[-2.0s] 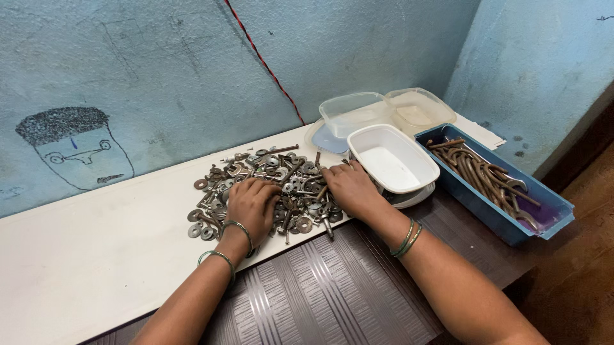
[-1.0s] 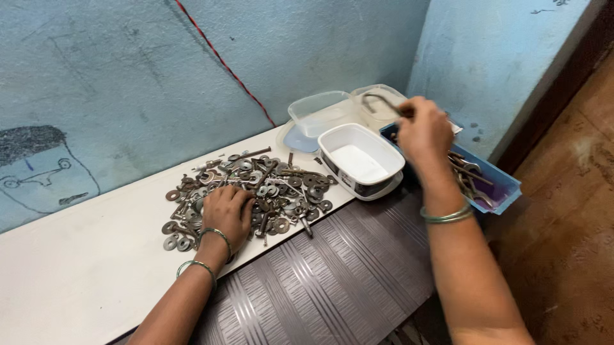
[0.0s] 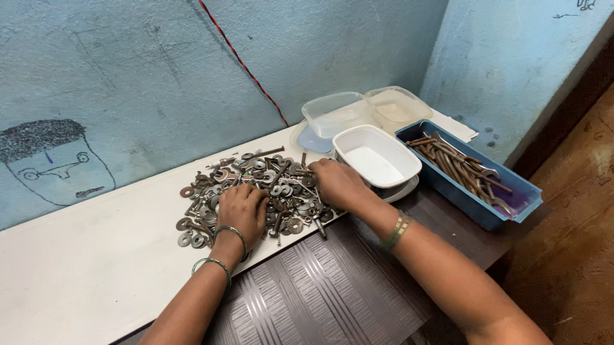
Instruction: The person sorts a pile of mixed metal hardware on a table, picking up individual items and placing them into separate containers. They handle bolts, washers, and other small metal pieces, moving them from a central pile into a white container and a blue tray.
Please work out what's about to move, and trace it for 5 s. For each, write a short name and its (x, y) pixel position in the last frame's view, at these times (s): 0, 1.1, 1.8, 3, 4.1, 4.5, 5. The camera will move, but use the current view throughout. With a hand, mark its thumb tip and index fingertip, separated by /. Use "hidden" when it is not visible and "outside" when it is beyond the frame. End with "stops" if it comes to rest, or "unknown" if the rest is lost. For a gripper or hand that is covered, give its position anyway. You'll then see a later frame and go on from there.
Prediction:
dark metal bolts: hidden hidden hidden hidden (358, 166) (384, 129) (440, 133)
right hand: (324, 176)/(315, 169) (449, 97)/(453, 95) (445, 138)/(457, 138) (367, 173)/(358, 158) (371, 177)/(374, 171) (398, 139)/(402, 138) (437, 135)/(440, 130)

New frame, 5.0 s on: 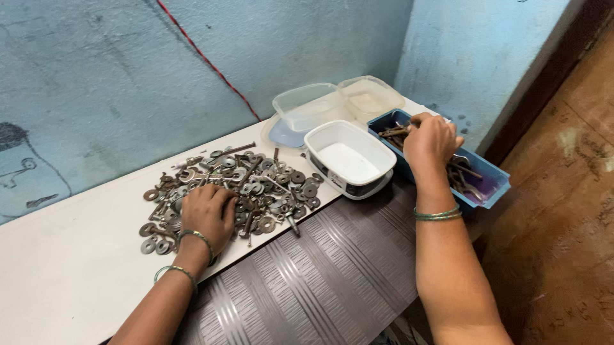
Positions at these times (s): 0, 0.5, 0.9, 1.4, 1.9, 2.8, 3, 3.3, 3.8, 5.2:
dark straight bolt: (249, 172) (249, 172) (249, 172) (265, 156) (279, 142) hidden hidden hidden hidden hidden
long rusty bolt: (239, 149) (239, 149) (239, 149) (239, 149) (239, 149) (239, 149) (239, 149) (232, 152) (265, 146) hidden
left hand: (234, 201)/(234, 197) (232, 200)/(234, 188) (225, 219)/(248, 183) (230, 224)/(254, 190) (227, 221)/(252, 190) (226, 218)/(252, 189) stops
right hand: (411, 126)/(414, 120) (296, 168)/(295, 160) (277, 185)/(269, 172) (251, 177)/(252, 174) (300, 152)/(296, 147) (308, 135)/(305, 130) (254, 155)/(243, 147) (246, 152)/(246, 149) (270, 138)/(272, 135) (266, 180)/(264, 171)

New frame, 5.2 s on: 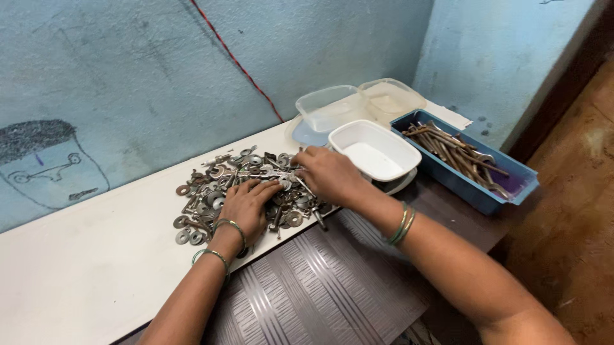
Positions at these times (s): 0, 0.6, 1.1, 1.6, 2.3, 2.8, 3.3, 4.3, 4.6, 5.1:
small silver wrench: (279, 173) (279, 173) (279, 173) (279, 173) (286, 155) (387, 100) hidden hidden hidden hidden
left hand: (258, 207)/(280, 184) (258, 209)/(278, 186) (257, 206)/(277, 189) (257, 204)/(275, 187) (257, 204)/(274, 188) (257, 203)/(274, 190) stops
right hand: (299, 173)/(297, 165) (304, 185)/(297, 176) (301, 182)/(290, 169) (308, 178)/(310, 169) (313, 163)/(303, 152) (409, 116)/(402, 104) (392, 112)/(383, 111) (332, 186)/(333, 180) (327, 190)/(324, 181) (315, 172)/(310, 158)

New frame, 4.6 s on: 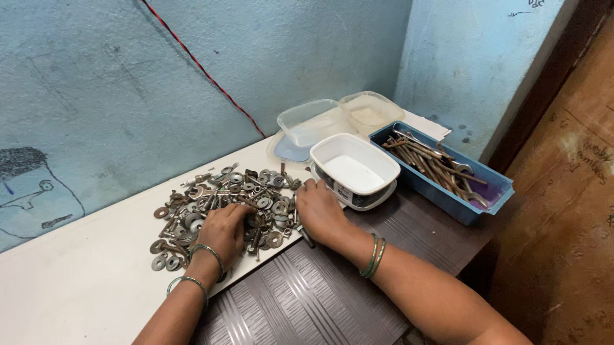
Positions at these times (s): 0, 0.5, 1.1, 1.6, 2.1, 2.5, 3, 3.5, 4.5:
right hand: (309, 206)/(307, 197) (296, 189)/(292, 174) (283, 191)/(297, 175) (283, 189)/(300, 168) (284, 194)/(294, 175) (282, 201)/(287, 183) (285, 200)/(281, 193) (296, 189)/(288, 183) (300, 172)/(297, 174)

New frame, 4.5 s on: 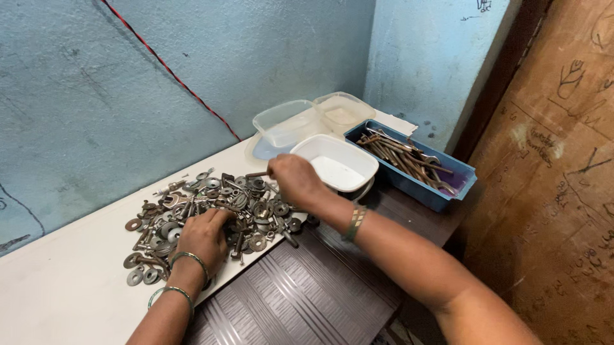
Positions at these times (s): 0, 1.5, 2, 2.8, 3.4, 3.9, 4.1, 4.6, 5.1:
short rusty bolt: hidden (300, 209) (300, 209) (300, 209) (300, 209) (300, 201) (300, 198) (300, 190) (280, 180)
right hand: (279, 172)/(277, 173) (306, 207)/(321, 201) (321, 218)/(324, 203) (314, 223)/(327, 215) (324, 209)/(325, 202) (303, 215)/(310, 208) (310, 213)/(310, 204) (301, 196)/(301, 189) (274, 187)/(272, 179)

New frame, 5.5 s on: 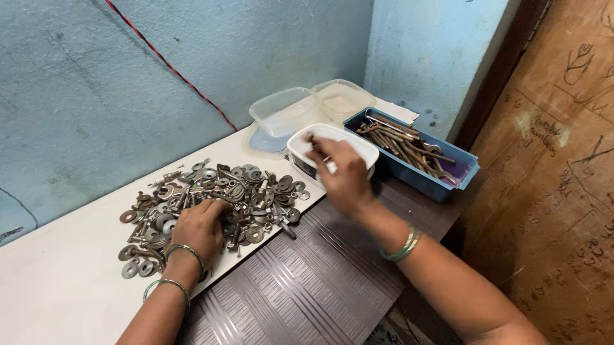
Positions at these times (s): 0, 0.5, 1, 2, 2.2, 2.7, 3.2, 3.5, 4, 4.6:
pile of washers and bolts: (206, 215) (206, 215) (206, 215) (207, 215) (208, 217) (215, 217) (218, 215) (222, 215) (215, 215) (219, 219)
left hand: (216, 218)/(229, 207) (216, 218)/(229, 207) (216, 220)/(229, 208) (217, 218)/(228, 207) (217, 217)/(230, 203) (170, 212)/(132, 196) (187, 213)/(151, 207) (198, 210)/(157, 204) (166, 195)/(136, 184) (192, 168)/(177, 162)
right hand: (310, 153)/(308, 139) (382, 131)/(389, 126) (311, 144)/(332, 114) (264, 235)/(273, 183) (264, 227)/(270, 182) (271, 213)/(274, 176) (270, 209)/(275, 178) (269, 208)/(275, 179) (267, 198)/(272, 173) (270, 194)/(276, 175)

